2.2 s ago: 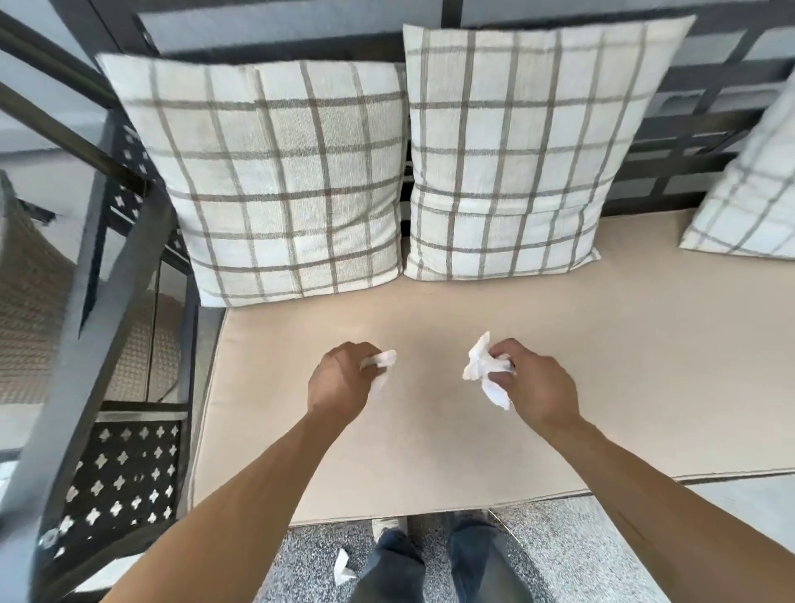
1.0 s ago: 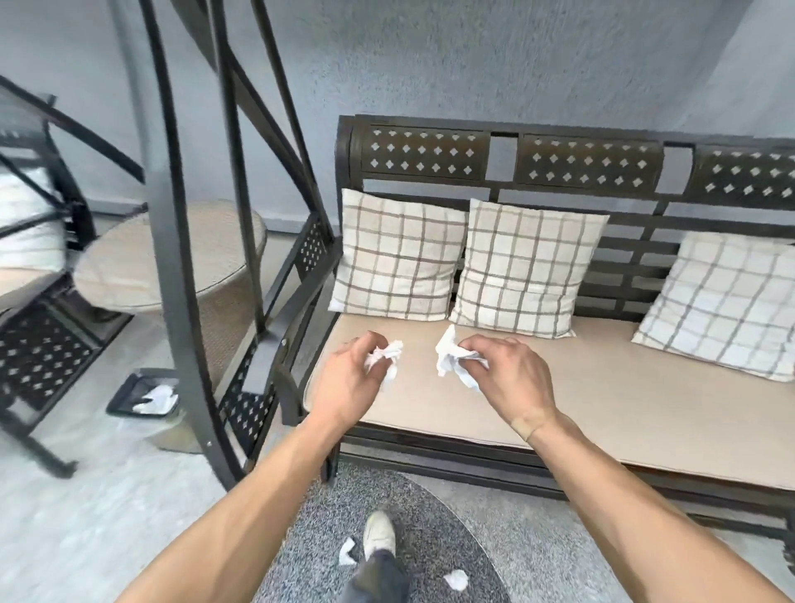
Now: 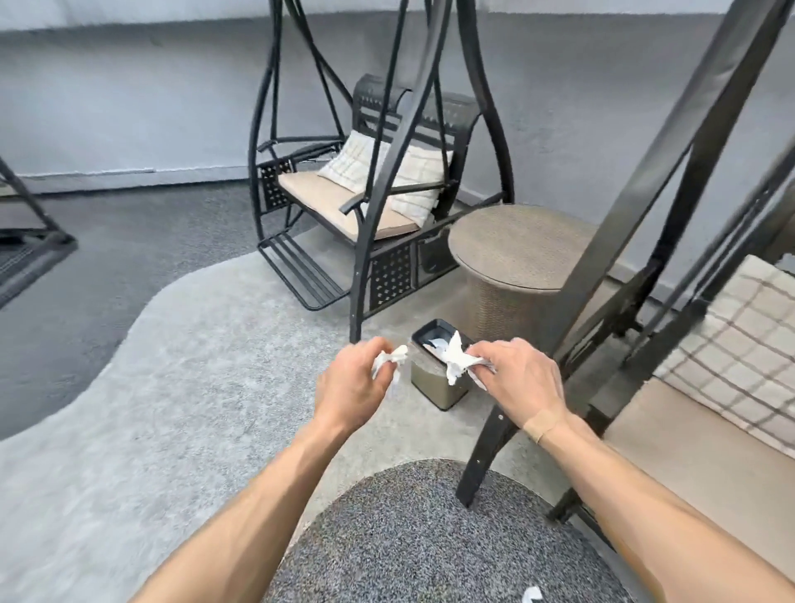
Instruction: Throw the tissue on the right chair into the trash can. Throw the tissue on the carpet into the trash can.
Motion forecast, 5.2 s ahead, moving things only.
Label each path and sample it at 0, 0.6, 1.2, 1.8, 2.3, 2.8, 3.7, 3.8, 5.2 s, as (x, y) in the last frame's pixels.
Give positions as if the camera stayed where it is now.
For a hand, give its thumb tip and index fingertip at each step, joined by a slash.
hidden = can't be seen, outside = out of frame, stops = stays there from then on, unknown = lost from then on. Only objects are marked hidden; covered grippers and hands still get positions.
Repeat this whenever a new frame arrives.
small crumpled white tissue: (393, 361) (306, 289) (348, 215) (395, 190) (429, 231) (433, 307) (439, 338) (440, 335) hidden
large crumpled white tissue: (458, 359) (361, 286) (389, 211) (426, 197) (456, 241) (454, 316) (446, 342) (447, 338) hidden
left hand: (393, 361)/(390, 353) (308, 291)/(306, 287) (348, 216)/(348, 212) (397, 192)/(398, 188) (429, 233)/(433, 230) (432, 310)/(437, 306) (436, 339)/(442, 333) (435, 334)/(441, 328) (454, 217)/(482, 203)
right hand: (472, 360)/(469, 356) (369, 285)/(368, 283) (394, 210)/(394, 212) (428, 200)/(430, 200) (456, 245)/(460, 244) (453, 318)/(457, 319) (447, 343)/(454, 340) (448, 338)/(455, 336) (476, 237)/(508, 235)

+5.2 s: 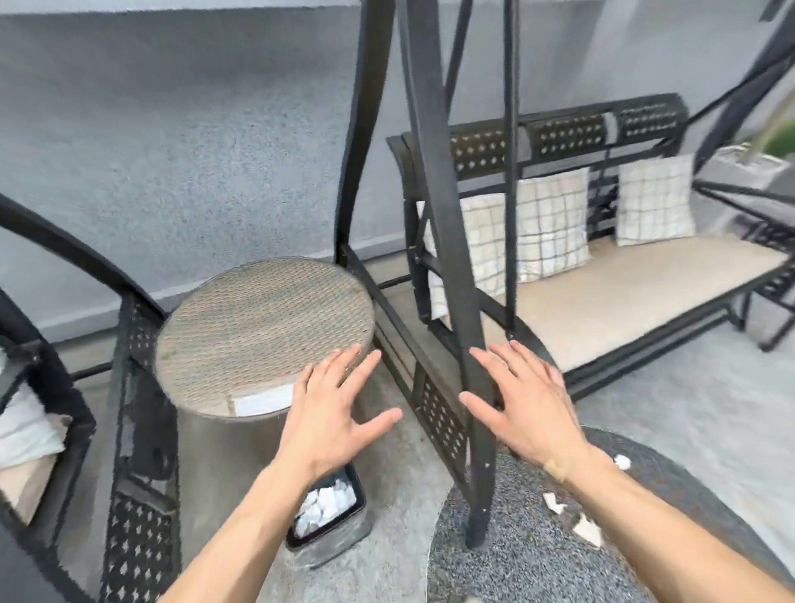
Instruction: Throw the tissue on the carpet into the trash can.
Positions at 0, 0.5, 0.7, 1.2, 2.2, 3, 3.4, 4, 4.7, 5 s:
small white tissue scrap: (553, 502) (553, 502) (553, 502) (553, 502) (553, 502) (553, 502) (553, 502) (554, 506) (586, 523) (587, 530)
pointed white tissue piece: hidden (634, 530) (634, 530) (634, 530) (634, 530) (634, 530) (634, 530) (630, 538) (629, 487) (626, 478)
left hand: (398, 409)/(376, 349) (660, 469)/(632, 394) (793, 512)/(747, 428) outside outside (691, 463)/(663, 438) (596, 512)/(582, 487) (556, 512)/(554, 501) (580, 528)/(600, 509) (579, 533)/(587, 527)
right hand: (466, 394)/(475, 350) (790, 506)/outside outside outside outside (731, 457)/(716, 434) (651, 523)/(637, 499) (633, 540)/(615, 522) (630, 490)/(622, 463) (625, 479)/(620, 450)

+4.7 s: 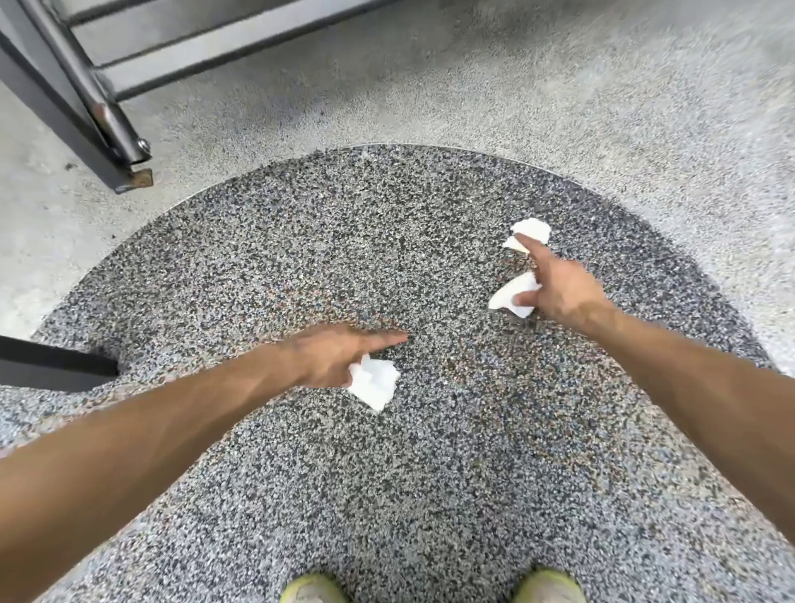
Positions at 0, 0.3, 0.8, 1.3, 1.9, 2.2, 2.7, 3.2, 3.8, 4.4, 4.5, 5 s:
small white tissue scrap: (358, 364) (360, 378) (364, 398) (336, 366) hidden hidden hidden hidden hidden hidden hidden hidden
square white tissue piece: (374, 383) (372, 387) (371, 383) (346, 355) hidden hidden hidden hidden hidden hidden hidden hidden
pointed white tissue piece: (514, 295) (526, 274) (520, 263) (503, 288) hidden hidden hidden hidden hidden hidden hidden hidden
rounded white tissue scrap: (529, 234) (524, 234) (511, 246) (501, 259) hidden hidden hidden hidden hidden hidden hidden hidden
left hand: (344, 373)/(405, 337) (348, 381)/(382, 368) (354, 380)/(374, 378) (334, 355)/(338, 354) unknown
right hand: (508, 302)/(522, 236) (519, 276)/(539, 209) (519, 264)/(527, 241) (517, 271)/(528, 278) unknown

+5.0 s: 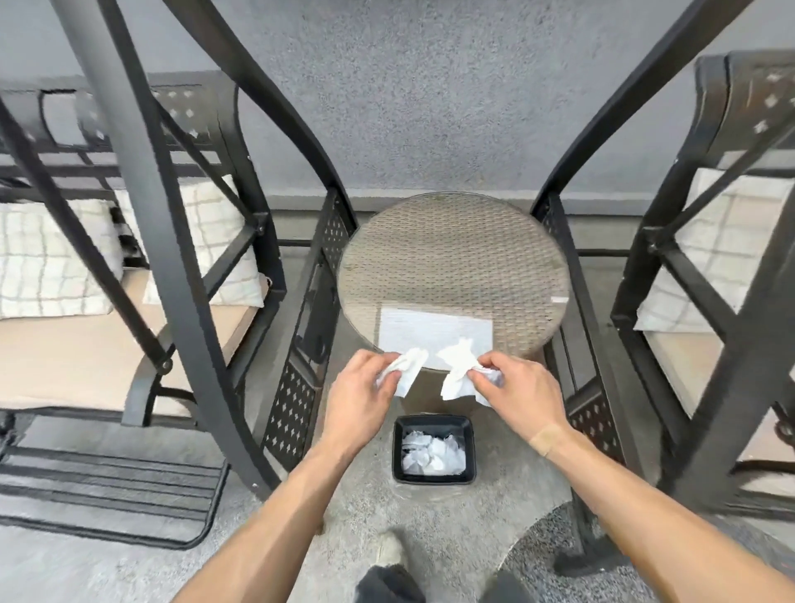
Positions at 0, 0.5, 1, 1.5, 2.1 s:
small white tissue scrap: (402, 372) (419, 397) (418, 432) (421, 443) hidden
square white tissue piece: (407, 369) (423, 395) (421, 431) (423, 442) hidden
pointed white tissue piece: (461, 380) (461, 411) (452, 442) (442, 454) hidden
rounded white tissue scrap: (458, 357) (460, 394) (451, 431) (443, 440) hidden
left hand: (395, 370)/(395, 355) (415, 396)/(414, 387) (415, 434)/(412, 425) (414, 445)/(415, 431) (417, 435)/(414, 421)
right hand: (470, 373)/(478, 364) (468, 403)/(474, 401) (457, 438)/(461, 434) (451, 445)/(455, 443) (447, 432)/(449, 424)

